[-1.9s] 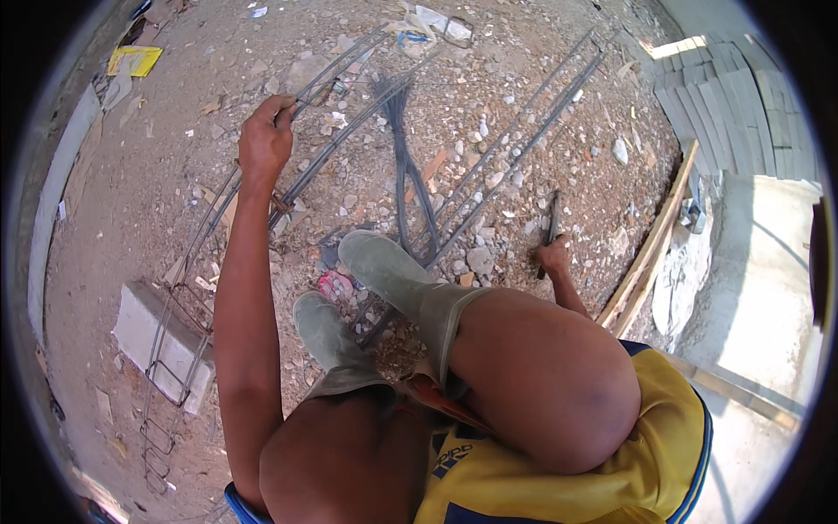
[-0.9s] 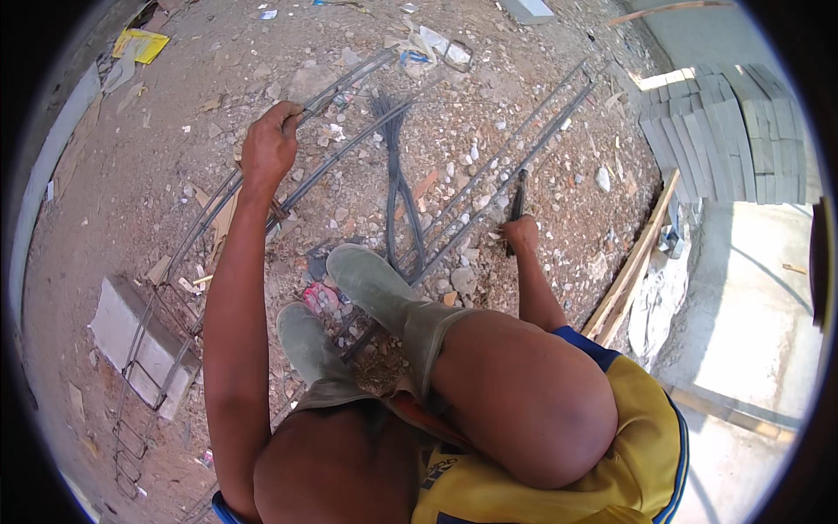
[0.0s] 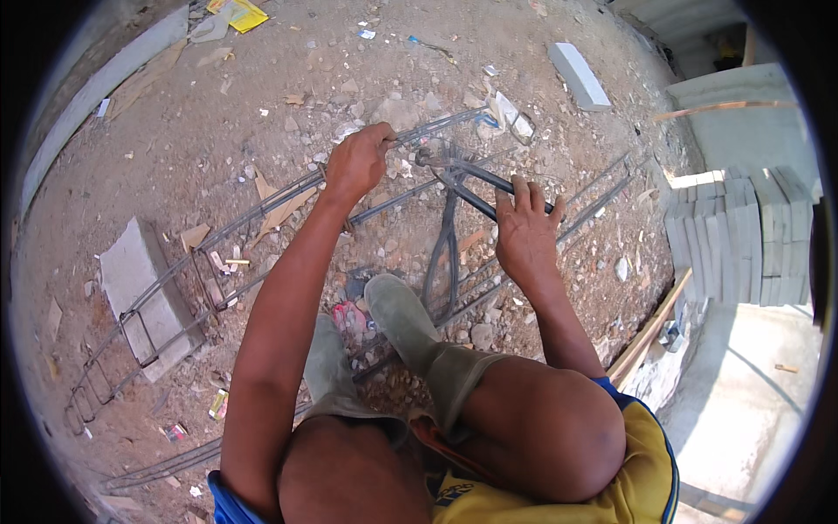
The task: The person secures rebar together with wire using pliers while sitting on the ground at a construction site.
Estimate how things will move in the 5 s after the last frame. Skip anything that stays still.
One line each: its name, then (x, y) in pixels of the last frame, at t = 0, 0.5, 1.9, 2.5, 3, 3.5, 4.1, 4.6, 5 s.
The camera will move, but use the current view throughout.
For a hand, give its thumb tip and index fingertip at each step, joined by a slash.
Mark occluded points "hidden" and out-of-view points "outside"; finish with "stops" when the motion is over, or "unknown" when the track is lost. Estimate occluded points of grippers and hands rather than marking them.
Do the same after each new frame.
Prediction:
black long-handled pliers: (477, 183) (460, 169) (446, 175) (460, 202) (458, 180) (460, 172) (455, 169) (455, 179) (454, 190)
left hand: (385, 143)/(388, 138) (386, 144)/(390, 140) (391, 144)/(389, 134) (451, 202)/(470, 194) (470, 180)/(470, 181) (471, 174)/(475, 171) (462, 171)/(467, 170) (465, 190)/(471, 184) (469, 199)/(474, 195)
right hand: (510, 221)/(502, 195) (484, 195)/(487, 176) (479, 203)/(482, 194) (456, 220)/(457, 224) (486, 205)/(494, 191) (495, 196)/(496, 175) (482, 198)/(490, 180) (476, 212)/(484, 219) (469, 213)/(470, 222)

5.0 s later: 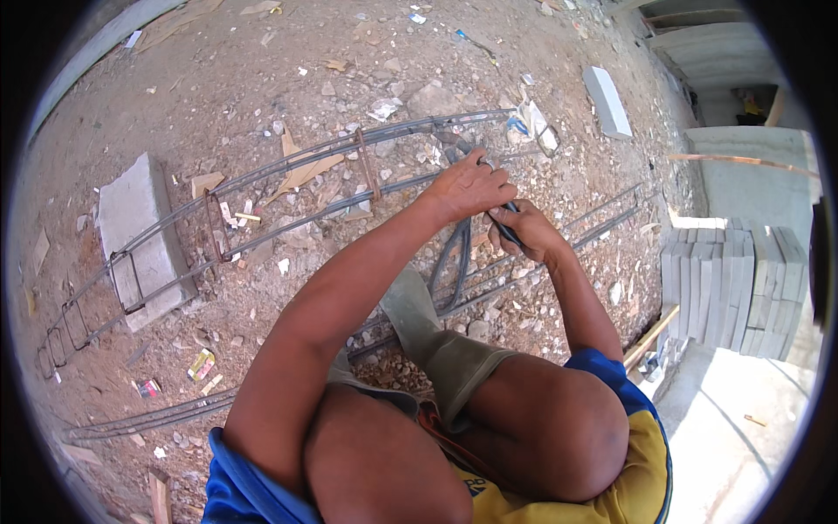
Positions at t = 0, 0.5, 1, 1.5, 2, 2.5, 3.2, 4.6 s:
black long-handled pliers: (481, 185) (479, 185) (476, 185) (475, 191) (476, 183) (482, 174) (479, 182) (453, 243)
left hand: (493, 195)/(498, 192) (492, 196)/(497, 191) (488, 196)/(501, 188) (481, 203)/(510, 183) (483, 201)/(505, 188) (499, 185)/(499, 187) (499, 193)/(503, 190) (434, 212)/(407, 157)
right hand: (491, 209)/(490, 218) (489, 213)/(481, 211) (489, 217)/(480, 212) (484, 226)/(477, 212) (483, 224)/(485, 221) (514, 209)/(522, 201) (503, 216)/(517, 206) (468, 289)/(460, 289)

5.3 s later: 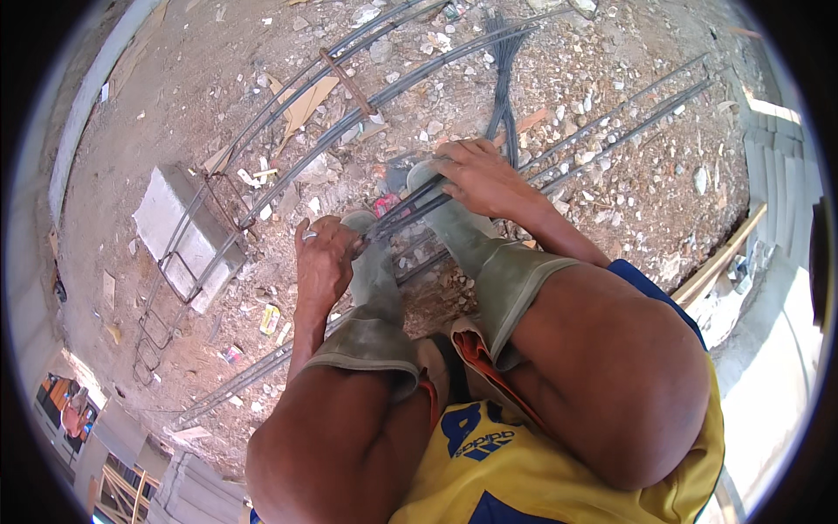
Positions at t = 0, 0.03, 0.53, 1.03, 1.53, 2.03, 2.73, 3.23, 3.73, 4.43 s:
black long-handled pliers: (406, 211) (397, 219) (408, 176) stops
short piece of thin tie wire: hidden hidden (381, 264) (367, 190) (368, 77) (407, 85) (359, 75) (338, 51) (333, 36) (339, 55)
left hand: (351, 243)/(351, 237) (354, 242)/(354, 236) (372, 264)/(371, 262) (318, 211)/(328, 193) (292, 73)/(321, 55) (328, 40)/(327, 46) (338, 44)/(333, 62) (331, 43)/(330, 59) (325, 47)/(324, 48) (322, 39)/(323, 46)
right hand: (453, 192)/(441, 170) (446, 198)/(432, 173) (410, 275)/(390, 272) (427, 202)/(399, 196) (419, 82)/(397, 79) (427, 89)/(417, 90) (370, 74)/(365, 72) (362, 62)/(364, 65) (339, 37)/(338, 13) (383, 67)/(359, 57)

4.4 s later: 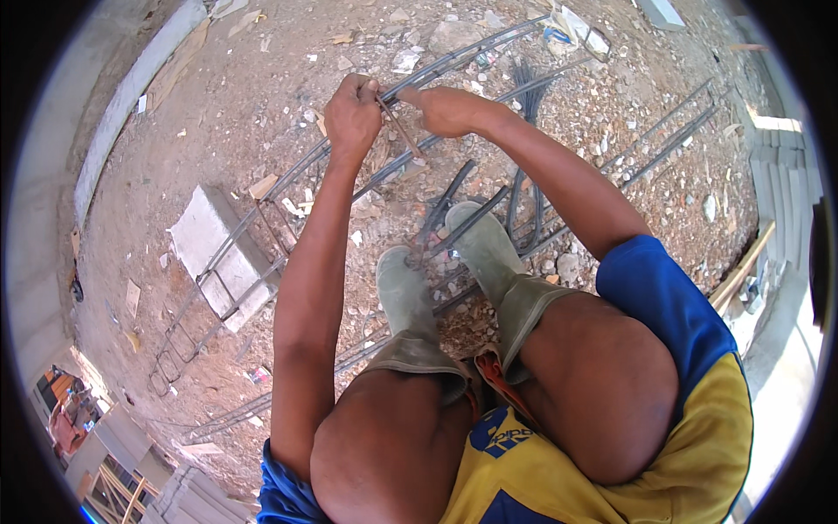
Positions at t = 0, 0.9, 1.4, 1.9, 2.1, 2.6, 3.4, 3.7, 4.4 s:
black long-handled pliers: (450, 219) (450, 219) (450, 219) (450, 219) (450, 219) (450, 219) (450, 219) (450, 219) (471, 226)
short piece of thin tie wire: (388, 98) (383, 86) (389, 99) (392, 103) (402, 110) (402, 99) hidden hidden hidden
left hand: (373, 82)/(372, 88) (376, 89)/(377, 89) (374, 82)/(375, 87) (381, 94)/(380, 93) (393, 112)/(391, 96) (401, 112)/(396, 102) (395, 113)/(390, 100) (404, 114)/(396, 100) (412, 119)/(393, 101)
right hand: (428, 113)/(404, 101) (398, 78)/(396, 59) (429, 117)/(418, 103) (418, 107)/(414, 102) (417, 118)/(417, 119) (422, 86)/(421, 83) (463, 191)/(447, 176) (475, 214)/(444, 202) (520, 222)/(514, 212)

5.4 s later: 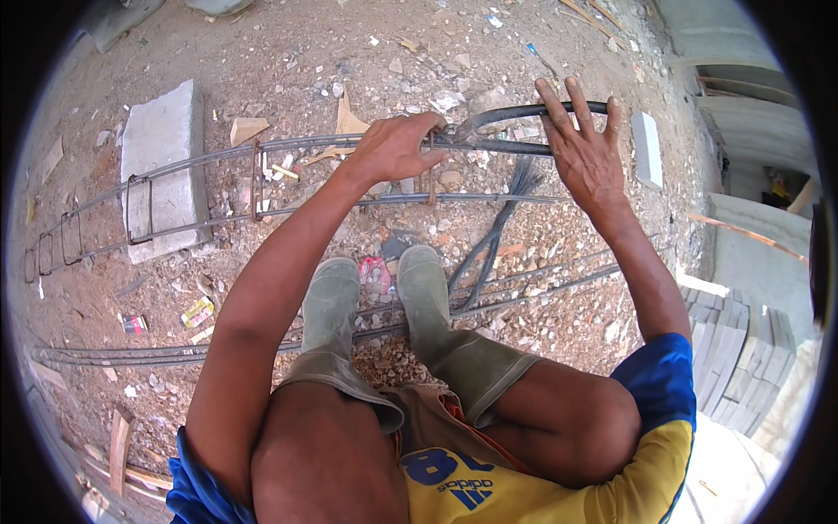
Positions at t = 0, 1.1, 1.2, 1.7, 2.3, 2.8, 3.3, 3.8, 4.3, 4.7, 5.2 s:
black long-handled pliers: (513, 130) (493, 156) (492, 165) (493, 185) (531, 166) (517, 129) (512, 137) (556, 179) (549, 158) (529, 142) (499, 120)
left hand: (442, 153)/(437, 125) (438, 175)/(430, 143) (436, 183)/(429, 149) (437, 193)/(435, 148) (532, 182)/(520, 121) (502, 137)/(495, 118) (525, 123)/(515, 127) (533, 182)/(521, 166) (536, 166)/(515, 129) (514, 123)/(506, 92) (513, 119)/(500, 106)
right hand: (559, 135)/(547, 114) (544, 150)/(539, 141) (548, 162)/(541, 155) (534, 195)/(529, 189) (542, 178)/(547, 174) (513, 55)/(510, 47) (518, 40)/(490, 28) (588, 144)/(575, 133) (591, 95)/(577, 89) (529, 28)/(537, 27) (519, 36)/(520, 25)

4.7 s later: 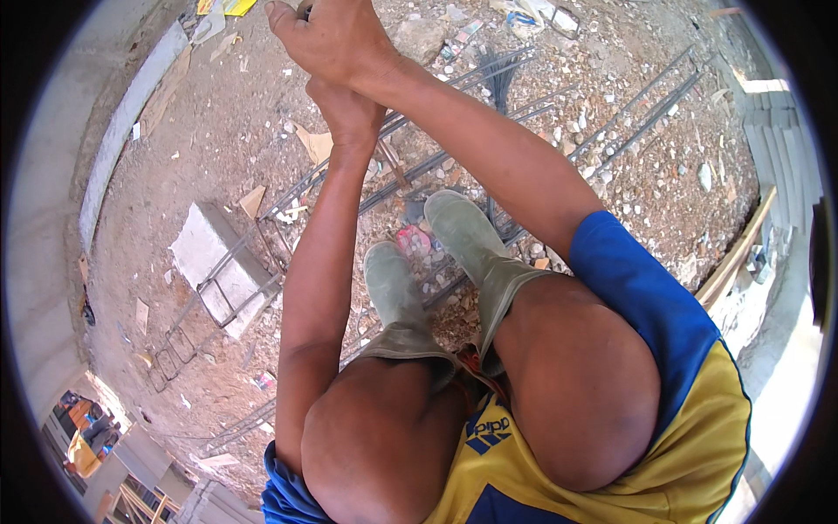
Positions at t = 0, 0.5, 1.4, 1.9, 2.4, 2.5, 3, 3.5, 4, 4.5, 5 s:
black long-handled pliers: (393, 60) (353, 69) hidden hidden (401, 54) (405, 46) (430, 31) (405, 39) (409, 35) (392, 45) (375, 56)
left hand: (386, 50)/(357, 36) (384, 48)/(373, 47) (396, 40)/(353, 31) (416, 35)/(398, 29) (437, 60)/(430, 57) (444, 59)/(435, 55) (434, 48)/(401, 24) (410, 40)/(394, 39) (419, 41)/(392, 37) (431, 48)/(404, 33) (417, 62)/(390, 44)
right hand: (280, 4)/outside (284, 14)/(285, 2) outside outside (363, 1)/(347, 10) outside outside outside outside outside outside

